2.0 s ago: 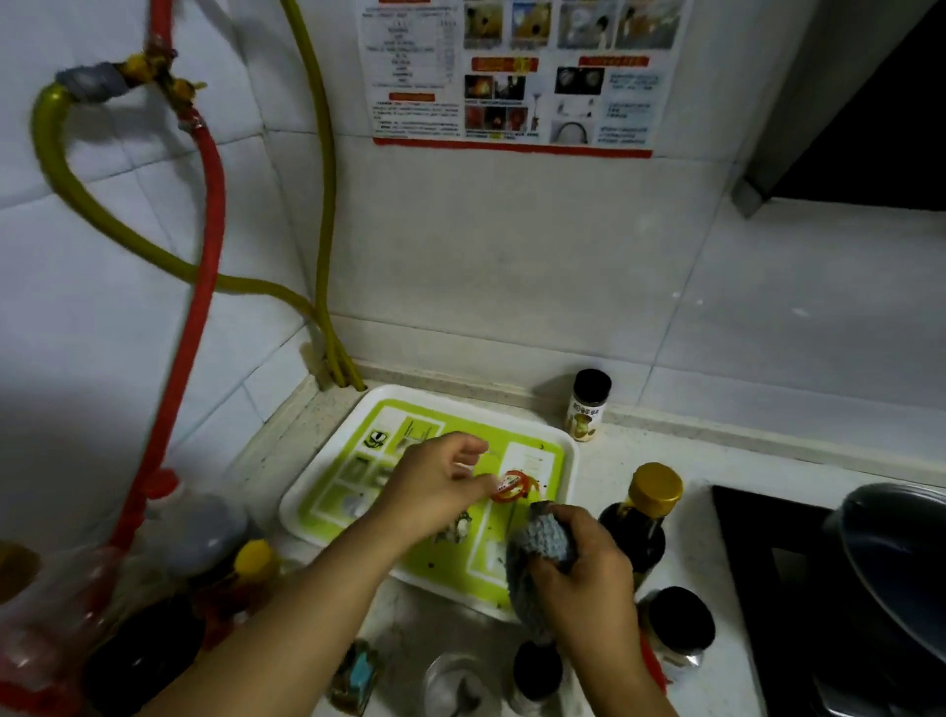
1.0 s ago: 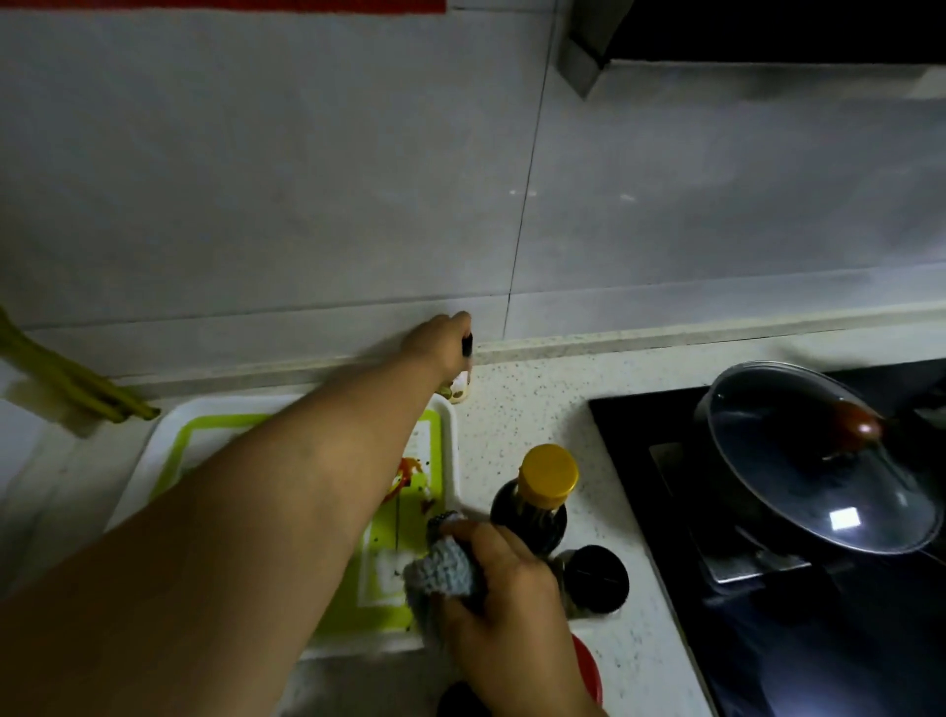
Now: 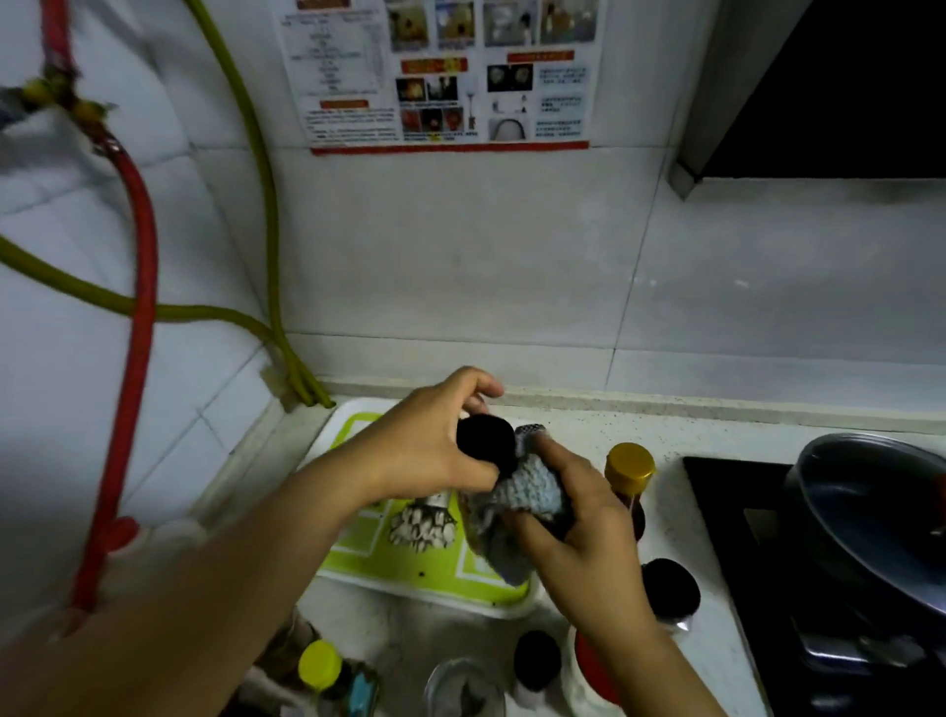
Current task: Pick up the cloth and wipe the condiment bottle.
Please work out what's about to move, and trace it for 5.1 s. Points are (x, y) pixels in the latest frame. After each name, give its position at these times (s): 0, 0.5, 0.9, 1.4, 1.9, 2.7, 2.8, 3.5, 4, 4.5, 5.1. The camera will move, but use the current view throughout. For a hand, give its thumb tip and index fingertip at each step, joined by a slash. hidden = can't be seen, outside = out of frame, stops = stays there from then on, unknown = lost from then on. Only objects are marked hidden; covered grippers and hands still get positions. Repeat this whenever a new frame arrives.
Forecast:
gray knitted cleaning cloth: (517, 500) (498, 556) (491, 551) (501, 550) (481, 553) (481, 561) (489, 563) (469, 574) (483, 585) (485, 573) (477, 591)
spice bottle with black cap and white-yellow label: (485, 451) (457, 505) (432, 483) (442, 498) (416, 503) (427, 502) (430, 509) (435, 513) (431, 521) (419, 510) (433, 573)
left hand: (502, 479)/(513, 391) (500, 529)/(463, 434) (455, 469)/(448, 451) (480, 505)/(438, 447) (434, 475)/(433, 498) (436, 478)/(433, 476) (435, 480)/(416, 456) (477, 515)/(430, 495) (442, 528)/(429, 491) (452, 518)/(414, 475) (451, 626)/(451, 541)
right hand: (509, 514)/(527, 427) (451, 570)/(471, 478) (484, 529)/(478, 465) (460, 577)/(474, 482) (456, 566)/(446, 490) (462, 558)/(455, 503) (461, 565)/(470, 492) (436, 586)/(464, 483) (447, 601)/(466, 490) (467, 571)/(453, 519) (447, 609)/(436, 507)

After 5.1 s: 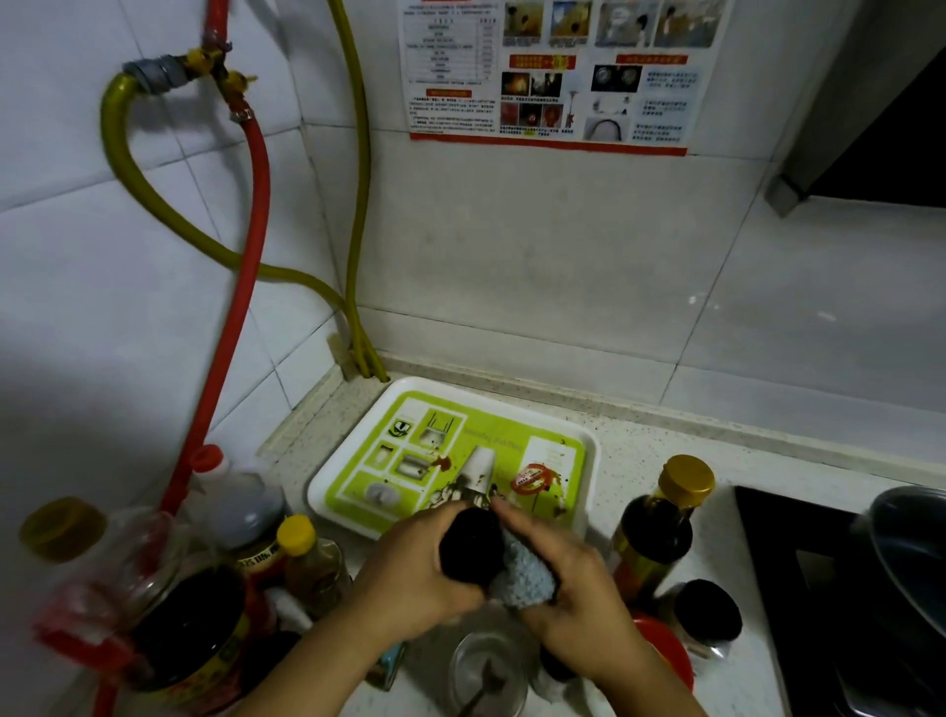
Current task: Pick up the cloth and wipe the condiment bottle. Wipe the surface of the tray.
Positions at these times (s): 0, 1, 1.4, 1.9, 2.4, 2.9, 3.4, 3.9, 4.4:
gray knitted cleaning cloth: (522, 569) (521, 581) (478, 587) (456, 617) (457, 621) (459, 585) (482, 521) (518, 490) (506, 496)
spice bottle with black cap and white-yellow label: (475, 548) (414, 546) (349, 661) (351, 709) outside (348, 716) (348, 716) hidden hidden
left hand: (493, 596)/(499, 519) (450, 606)/(428, 506) outside/(355, 598) outside/(358, 675) outside/(347, 654) (424, 564)/(420, 501) (478, 488)/(466, 480) (462, 453)/(463, 435) (356, 465)/(345, 451)
right hand: (490, 580)/(493, 483) (501, 555)/(515, 511) (462, 544)/(485, 521) (438, 579)/(454, 557) (438, 585)/(450, 567) (452, 536)/(454, 535) (493, 496)/(507, 500) (522, 459)/(528, 465) (523, 479)/(524, 483)

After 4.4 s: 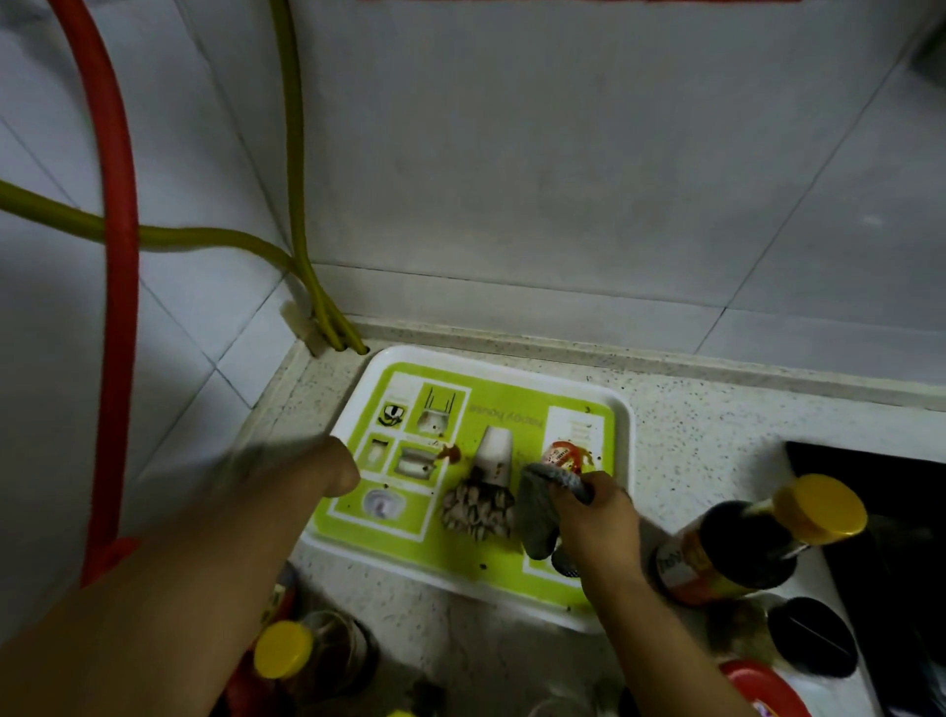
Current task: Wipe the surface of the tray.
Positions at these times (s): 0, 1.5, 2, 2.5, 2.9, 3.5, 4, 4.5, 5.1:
gray knitted cleaning cloth: (544, 507) (511, 481) (554, 494) (595, 469) (533, 437) (492, 478) (527, 450) (448, 399) (412, 380)
green and white plastic tray: (476, 476) (506, 464) (501, 467) (502, 456) (499, 449) (501, 460) (499, 455) (494, 438) (492, 437)
left hand: (347, 474)/(329, 453) (425, 476)/(377, 426) (421, 486)/(378, 438) (418, 491)/(377, 433) (410, 484)/(378, 420) (408, 501)/(375, 431) (405, 493)/(373, 415) (377, 477)/(361, 408) (372, 466)/(355, 415)
right hand: (564, 485)/(565, 487) (482, 515)/(500, 454) (532, 535)/(556, 491) (543, 492)/(604, 451) (505, 470)/(521, 414) (478, 519)/(479, 466) (489, 463)/(519, 430) (430, 413)/(436, 374) (392, 395)/(399, 360)

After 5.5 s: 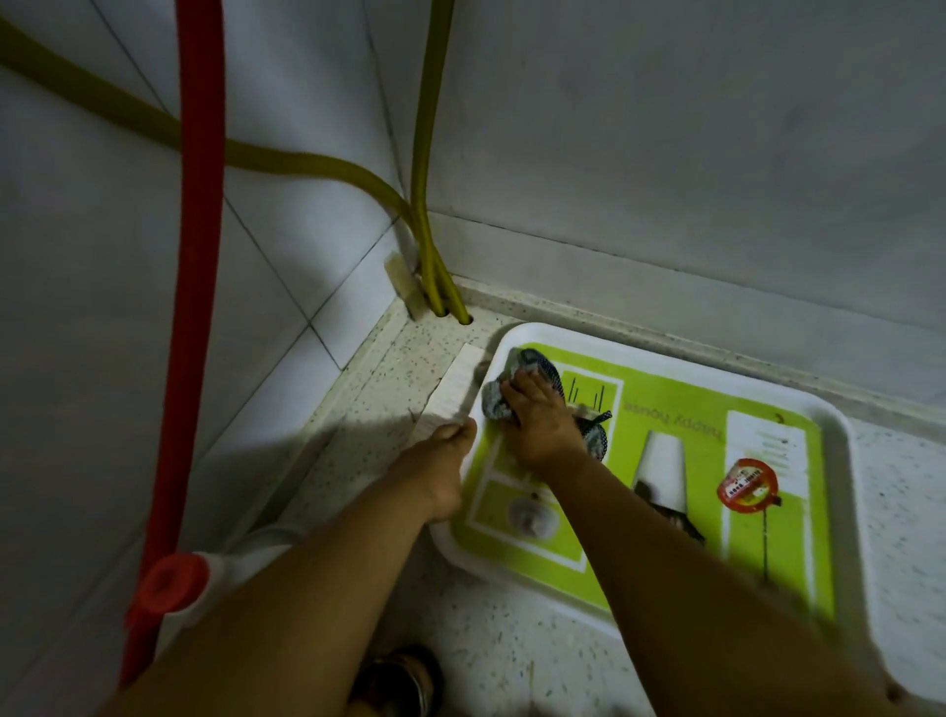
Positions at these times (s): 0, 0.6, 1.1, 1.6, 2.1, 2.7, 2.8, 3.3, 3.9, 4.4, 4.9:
gray knitted cleaning cloth: (532, 393) (511, 484) (555, 552) (640, 556) (570, 472) (566, 548) (620, 573) (722, 616) (772, 555) (787, 459) (786, 444)
green and white plastic tray: (650, 488) (652, 497) (646, 494) (649, 496) (648, 495) (644, 491) (639, 488) stops
left hand: (447, 485)/(477, 409) (446, 476)/(469, 411) (448, 501)/(465, 412) (455, 472)/(489, 418) (454, 478)/(490, 416) (450, 475)/(494, 425) (449, 474)/(489, 418) (492, 487)/(531, 447) (600, 597)/(652, 508) (585, 530)/(663, 506) (614, 598)/(659, 498)
right hand: (503, 412)/(504, 372) (470, 517)/(464, 471) (532, 590)/(515, 538) (605, 588)/(606, 525) (539, 499)/(539, 453) (544, 582)/(522, 550) (598, 604)/(569, 571) (678, 636)/(668, 583) (715, 552)/(757, 517) (745, 450)/(793, 424) (749, 437)/(782, 408)

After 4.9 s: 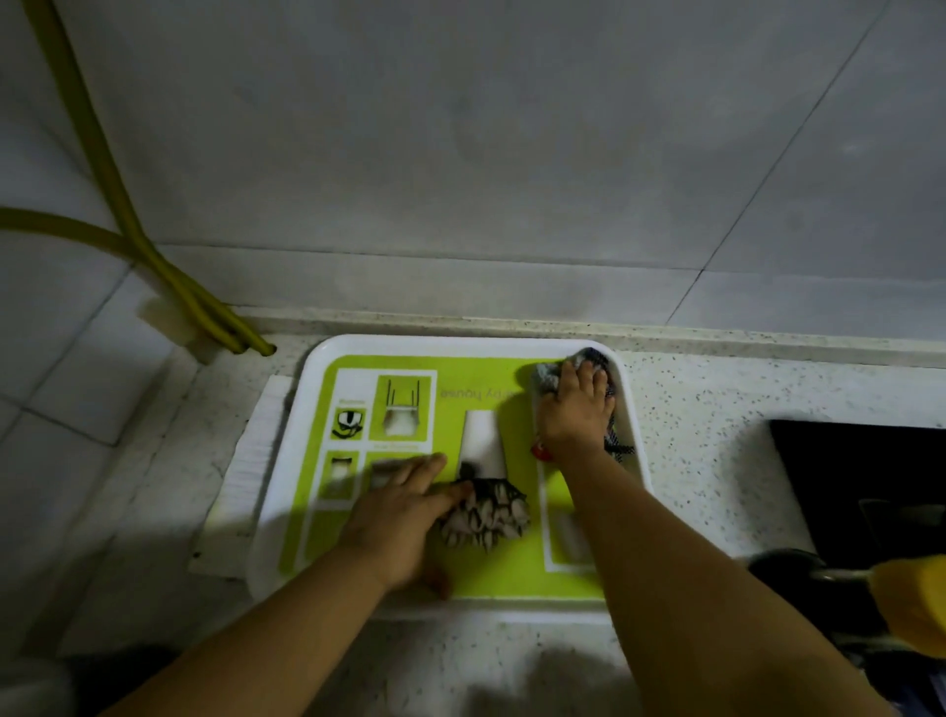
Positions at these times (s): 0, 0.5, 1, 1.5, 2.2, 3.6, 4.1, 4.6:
gray knitted cleaning cloth: (579, 387) (463, 419) (585, 470) (566, 422) (432, 384) (405, 381) (400, 392) (363, 418)
green and white plastic tray: (455, 469) (458, 467) (460, 465) (464, 467) (472, 466) (471, 454) stops
left hand: (456, 582)/(480, 472) (449, 570)/(468, 473) (407, 561)/(415, 464) (393, 561)/(410, 456) (389, 543)/(359, 426) (296, 481)/(289, 409) (265, 492)/(283, 408) (271, 489)/(288, 408)
right hand: (549, 391)/(571, 357) (446, 440)/(430, 404) (533, 494)/(579, 454) (529, 436)/(557, 396) (406, 402)/(409, 358) (359, 413)/(365, 356) (339, 412)/(367, 341) (310, 444)/(308, 386)

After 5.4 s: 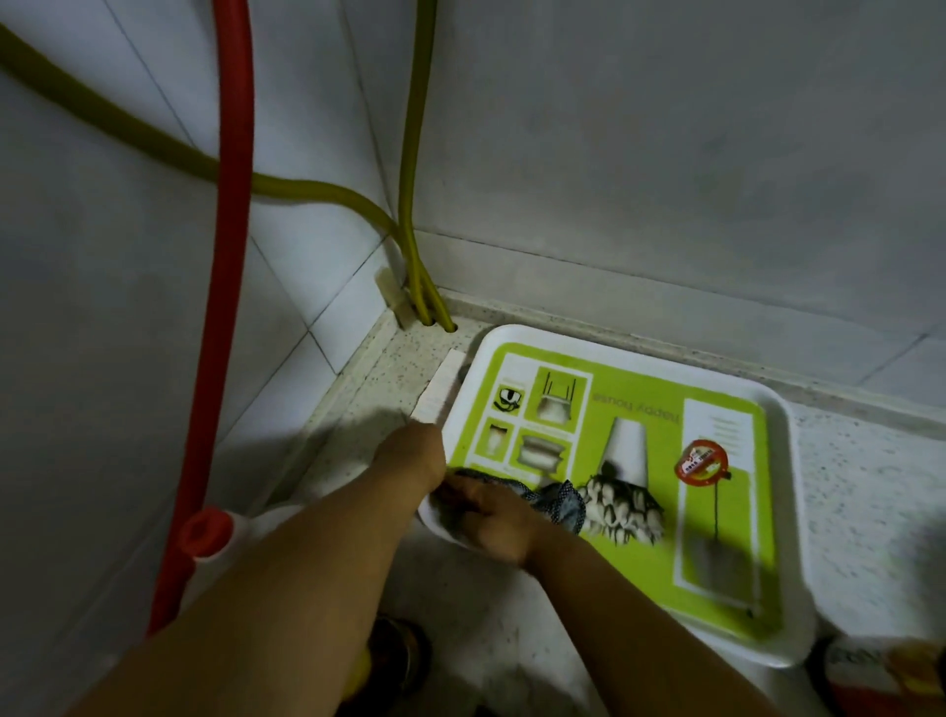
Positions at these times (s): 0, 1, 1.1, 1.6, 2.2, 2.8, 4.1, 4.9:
gray knitted cleaning cloth: (510, 500) (632, 562) (643, 571) (731, 618) (777, 633) (764, 589) (751, 473) (705, 425)
left hand: (434, 454)/(428, 452) (493, 475)/(488, 409) (521, 498)/(528, 423) (577, 585)/(587, 497) (652, 592)/(668, 518) (644, 580)/(666, 518) (636, 496)/(638, 411) (629, 491)/(637, 412)
right hand: (441, 514)/(431, 481) (580, 593)/(575, 530) (586, 600)/(586, 535) (647, 605)/(678, 571) (702, 610)/(737, 587) (680, 584)/(736, 568) (684, 472)/(746, 450) (685, 441)/(675, 406)

